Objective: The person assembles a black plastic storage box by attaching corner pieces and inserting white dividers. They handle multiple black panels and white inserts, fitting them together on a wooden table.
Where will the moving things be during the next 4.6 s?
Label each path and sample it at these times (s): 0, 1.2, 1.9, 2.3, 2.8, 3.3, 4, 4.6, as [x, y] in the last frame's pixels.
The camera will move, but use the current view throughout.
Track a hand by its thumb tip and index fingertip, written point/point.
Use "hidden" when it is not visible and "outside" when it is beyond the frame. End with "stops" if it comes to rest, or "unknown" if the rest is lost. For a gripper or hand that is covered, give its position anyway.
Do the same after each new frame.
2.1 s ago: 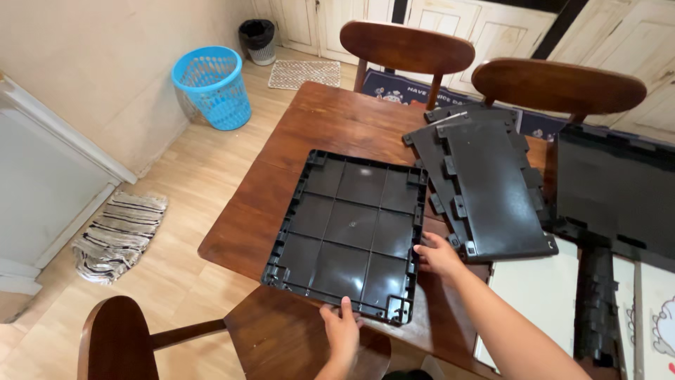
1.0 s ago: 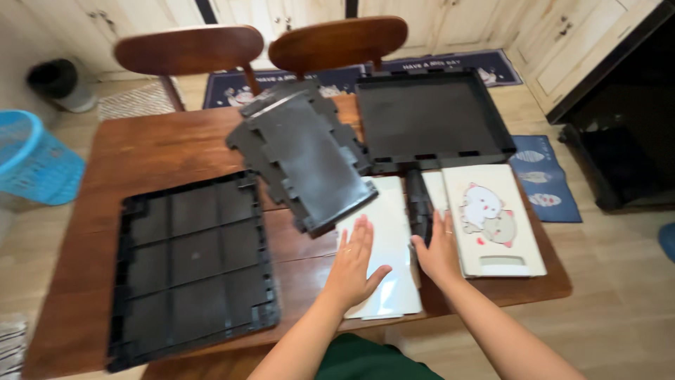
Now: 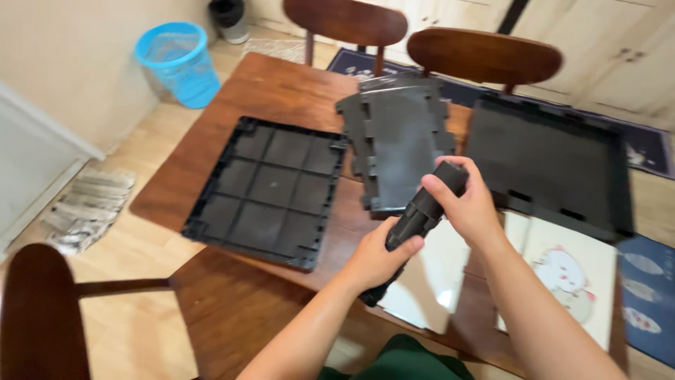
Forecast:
black plastic base tray with ribbed underside: [270, 190] [270, 190] [270, 190] [270, 190] [270, 190] [275, 172] stops
black plastic corner leg: [441, 188] [323, 216] [340, 218] [328, 218] [312, 220] [292, 217] [287, 237] [286, 234]
black plastic corner leg: [406, 232] [223, 223] [257, 194] [245, 196] stops
left hand: [422, 244]/[412, 229] [238, 217]/[232, 222] [255, 202]/[267, 171] [284, 226]/[295, 222] [296, 246]/[295, 240] [284, 248]/[291, 247] stops
right hand: [433, 183]/[441, 171] [340, 197]/[333, 211] [355, 202]/[348, 215] [333, 222]/[335, 210] [314, 215]/[315, 205] [296, 222]/[287, 199] [297, 241]/[276, 228] [296, 241]/[279, 227]

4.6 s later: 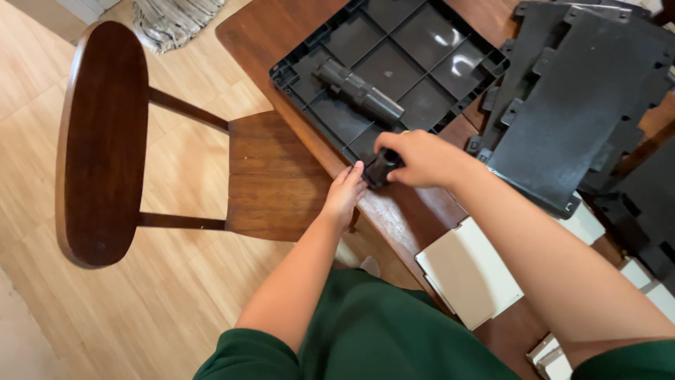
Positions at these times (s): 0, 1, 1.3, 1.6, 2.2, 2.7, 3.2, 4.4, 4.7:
black plastic base tray with ribbed underside: [388, 76] [390, 74] [388, 71] [385, 77] [386, 79] [385, 77] [380, 72] [369, 46] [369, 46]
black plastic corner leg: [383, 166] [384, 163] [385, 166] [381, 174] [381, 175] [380, 176] [389, 172] [416, 149] [424, 141]
black plastic corner leg: hidden hidden hidden hidden hidden hidden hidden [368, 96] [343, 105]
black plastic corner leg: [356, 91] [356, 91] [356, 91] [356, 91] [356, 91] [356, 91] [356, 91] [368, 103] [341, 87]
left hand: [358, 164]/[363, 166] [365, 172]/[369, 165] [366, 169]/[366, 166] [367, 167]/[371, 166] [372, 171]/[377, 170] [371, 171]/[375, 174] [374, 174]/[375, 179] [347, 104]/[374, 76] [325, 90]/[328, 54]
right hand: [391, 179]/[380, 153] [394, 174]/[376, 149] [395, 176]/[377, 153] [389, 188]/[375, 165] [394, 185]/[377, 162] [385, 189]/[374, 163] [401, 186]/[386, 164] [350, 111]/[373, 78] [328, 124]/[345, 89]

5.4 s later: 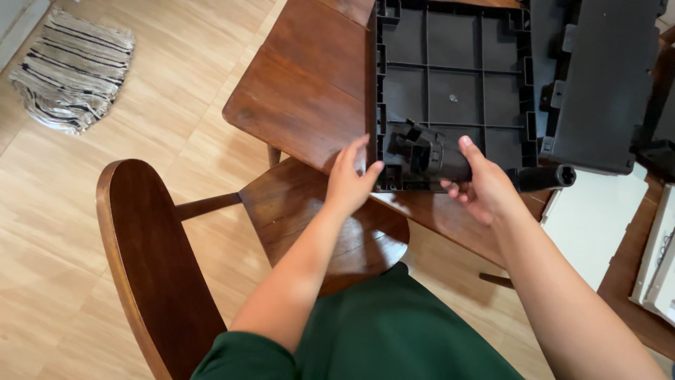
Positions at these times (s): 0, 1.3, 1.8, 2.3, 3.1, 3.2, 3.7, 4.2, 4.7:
black plastic base tray with ribbed underside: [454, 97] [454, 95] [451, 97] [454, 92] [409, 83] [408, 86] [447, 91] stops
black plastic corner leg: [540, 177] [540, 177] [540, 177] [549, 163] [535, 29] [536, 29] outside outside outside
black plastic corner leg: [443, 160] [405, 163] [393, 170] [394, 177] [486, 177] [485, 181] [563, 151] [562, 147] [562, 143]
black plastic corner leg: hidden hidden hidden hidden [457, 101] [451, 104] [467, 106] [529, 113] [459, 148]
black plastic corner leg: [411, 142] [411, 142] [411, 142] [411, 142] [411, 142] [411, 142] [407, 167] [402, 191] [353, 175]
left hand: [381, 164]/[371, 141] [382, 178]/[376, 165] [384, 184]/[377, 168] [371, 142]/[361, 134] [372, 156]/[309, 157] [339, 148]/[282, 151] [399, 184]/[348, 147] [418, 214]/[404, 195] [372, 179]/[365, 180]
right hand: [466, 140]/[447, 162] [396, 176]/[409, 147] [391, 184]/[399, 159] [398, 195]/[393, 171] [459, 97]/[492, 76] [442, 103]/[481, 74] [449, 131]/[453, 112] [540, 85]/[543, 84] [475, 140]/[466, 125]

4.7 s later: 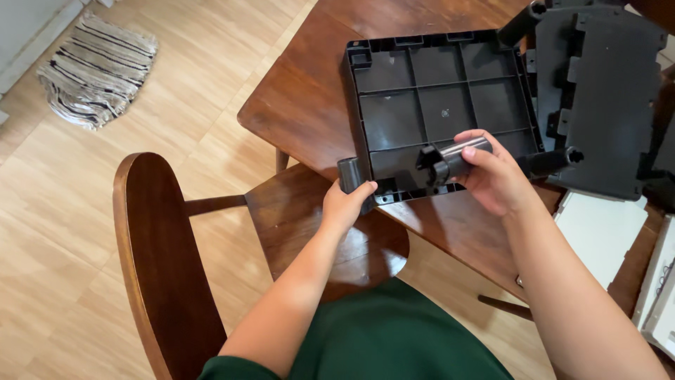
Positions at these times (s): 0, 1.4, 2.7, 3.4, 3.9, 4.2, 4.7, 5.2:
black plastic base tray with ribbed underside: [443, 113] [443, 113] [443, 113] [392, 118] [420, 95] [433, 100] stops
black plastic corner leg: [522, 23] [522, 23] [522, 23] outside [352, 6] hidden hidden hidden
black plastic corner leg: [551, 161] [551, 161] [551, 161] [510, 105] [496, 11] [493, 16] [493, 16] hidden
black plastic corner leg: [454, 158] [381, 191] [378, 187] [383, 220] [491, 171] [523, 163] stops
black plastic corner leg: [353, 182] [358, 182] [367, 172] [273, 111] [344, 165] [413, 181] [430, 168] [427, 173]
left hand: [372, 184]/[365, 185] [367, 182]/[365, 186] [380, 183]/[363, 173] [292, 106]/[276, 108] [367, 179]/[343, 168] [419, 207]/[396, 167] [380, 184]/[372, 173] [381, 186]/[373, 177]
right hand: [468, 151]/[461, 138] [402, 203]/[394, 175] [393, 201]/[392, 178] [410, 243]/[385, 239] [488, 184]/[479, 170] [417, 191]/[418, 169] [435, 165]/[430, 157] [430, 187]/[425, 156]

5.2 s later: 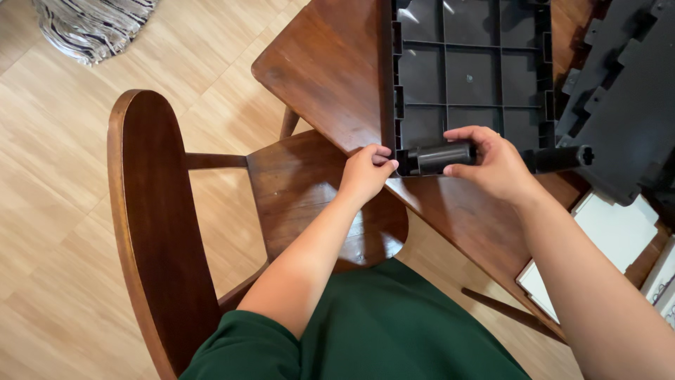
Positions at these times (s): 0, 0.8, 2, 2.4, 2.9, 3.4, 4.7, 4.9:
black plastic base tray with ribbed underside: [470, 78] [465, 72] [468, 73] [481, 70] [482, 67] outside [516, 81] [511, 71]
black plastic corner leg: [559, 158] [559, 158] [559, 158] [559, 158] [569, 181] hidden hidden hidden
black plastic corner leg: [441, 158] [443, 139] [419, 156] [412, 157] [471, 168] hidden hidden hidden
left hand: [394, 163]/[387, 153] [410, 152]/[409, 150] [401, 164]/[393, 153] [397, 165]/[394, 154] [434, 88]/[415, 62] [616, 108]/[602, 54] [511, 135]/[522, 86] [517, 133]/[526, 81]
right hand: [448, 172]/[448, 138] [442, 149]/[452, 115] [412, 161]/[429, 146] [407, 167]/[429, 153] [452, 174]/[467, 145] [634, 118]/[581, 101] [526, 117]/[542, 84] [559, 122]/[567, 102]

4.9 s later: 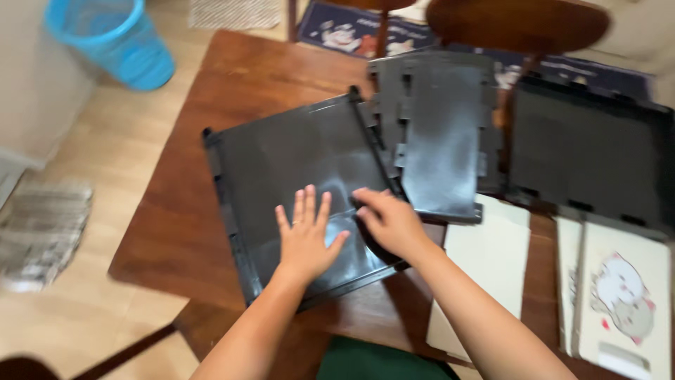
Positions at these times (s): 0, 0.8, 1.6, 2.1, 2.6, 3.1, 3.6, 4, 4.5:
black plastic base tray with ribbed underside: [301, 198] [315, 209] [317, 222] stops
black side panel with tabs: [443, 139] [460, 122] [397, 249] [457, 161] [456, 185] [431, 196] [376, 225] [415, 237] [416, 239]
left hand: [346, 233]/[325, 192] [345, 215]/[330, 189] [274, 170]/[356, 166] [374, 206]/[392, 191] [369, 213]/[387, 197] [386, 267]/[401, 228] [390, 286]/[399, 267] [314, 256]/[340, 242] [323, 283]/[340, 264]
right hand: [368, 211]/[366, 191] [478, 198]/[479, 181] [520, 278]/[518, 248] [493, 247]/[473, 230] [473, 277]/[462, 264] [498, 242]/[498, 210] [462, 245]/[486, 215] [524, 224]/[520, 231] [524, 222]/[521, 223]

